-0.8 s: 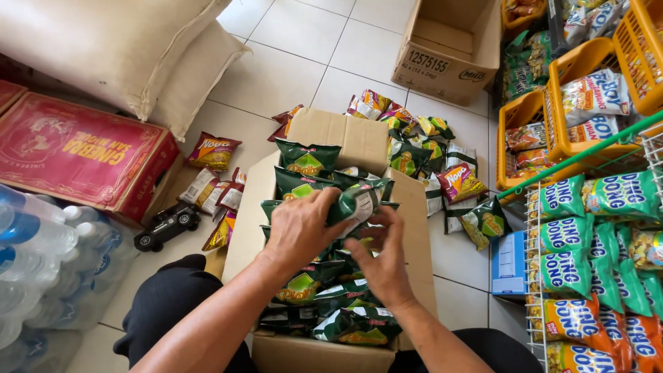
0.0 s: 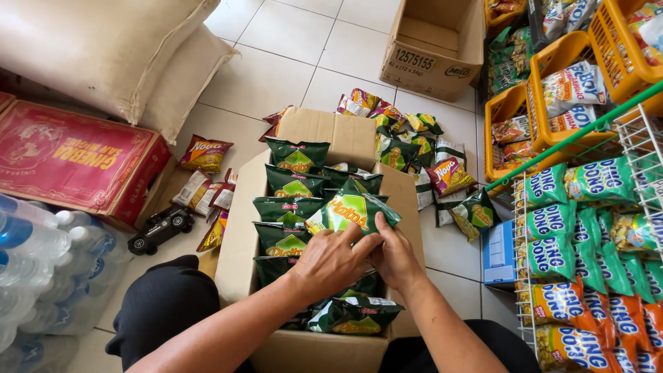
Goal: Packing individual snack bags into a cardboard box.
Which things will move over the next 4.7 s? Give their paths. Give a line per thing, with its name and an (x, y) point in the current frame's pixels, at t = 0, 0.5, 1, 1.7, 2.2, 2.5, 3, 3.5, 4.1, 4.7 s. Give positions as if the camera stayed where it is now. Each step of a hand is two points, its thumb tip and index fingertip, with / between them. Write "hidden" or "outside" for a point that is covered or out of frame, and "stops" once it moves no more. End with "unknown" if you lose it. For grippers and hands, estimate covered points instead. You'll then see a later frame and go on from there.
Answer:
green Piattos snack bag: (352, 213) (327, 250) (316, 254) (299, 288) (309, 305) (305, 312) (289, 313) (282, 302) (283, 296) (283, 296)
left hand: (368, 266)/(377, 238) (312, 256)/(321, 186) (294, 259)/(297, 226) (275, 293)/(288, 263) (292, 304)/(305, 281) (289, 299)/(296, 290) (279, 297)/(285, 294) (298, 279)/(287, 267) (243, 220)/(211, 212) (234, 213)/(221, 192)
right hand: (385, 213)/(363, 211) (357, 231)/(338, 225) (332, 255)/(325, 236) (308, 307)/(304, 266) (330, 309)/(320, 282) (317, 323)/(310, 296) (304, 312)/(302, 301) (308, 302)/(310, 291) (403, 235)/(422, 218) (427, 224)/(427, 217)

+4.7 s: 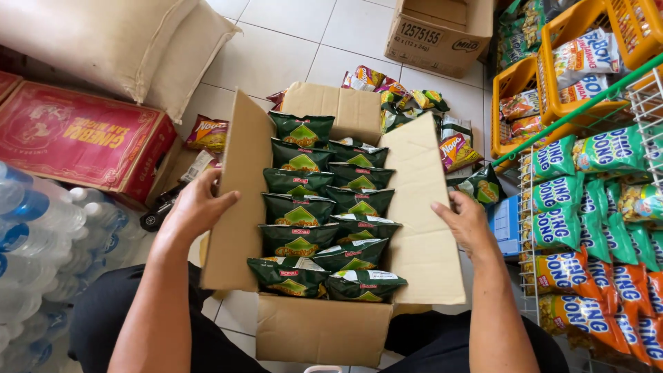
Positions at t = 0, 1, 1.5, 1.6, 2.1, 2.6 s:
brown cardboard box of green snack bags: (329, 223) (332, 225) (344, 224) (349, 226) (353, 226) (361, 215)
left hand: (238, 194)/(226, 173) (321, 193)/(319, 180) (325, 190)/(292, 178) (337, 195)/(304, 176) (339, 190)/(306, 170) (360, 170)/(336, 139)
right hand: (433, 204)/(434, 198) (412, 200)/(400, 184) (403, 220)/(399, 196) (388, 237)/(403, 218) (363, 250)/(398, 224) (370, 245)/(409, 219)

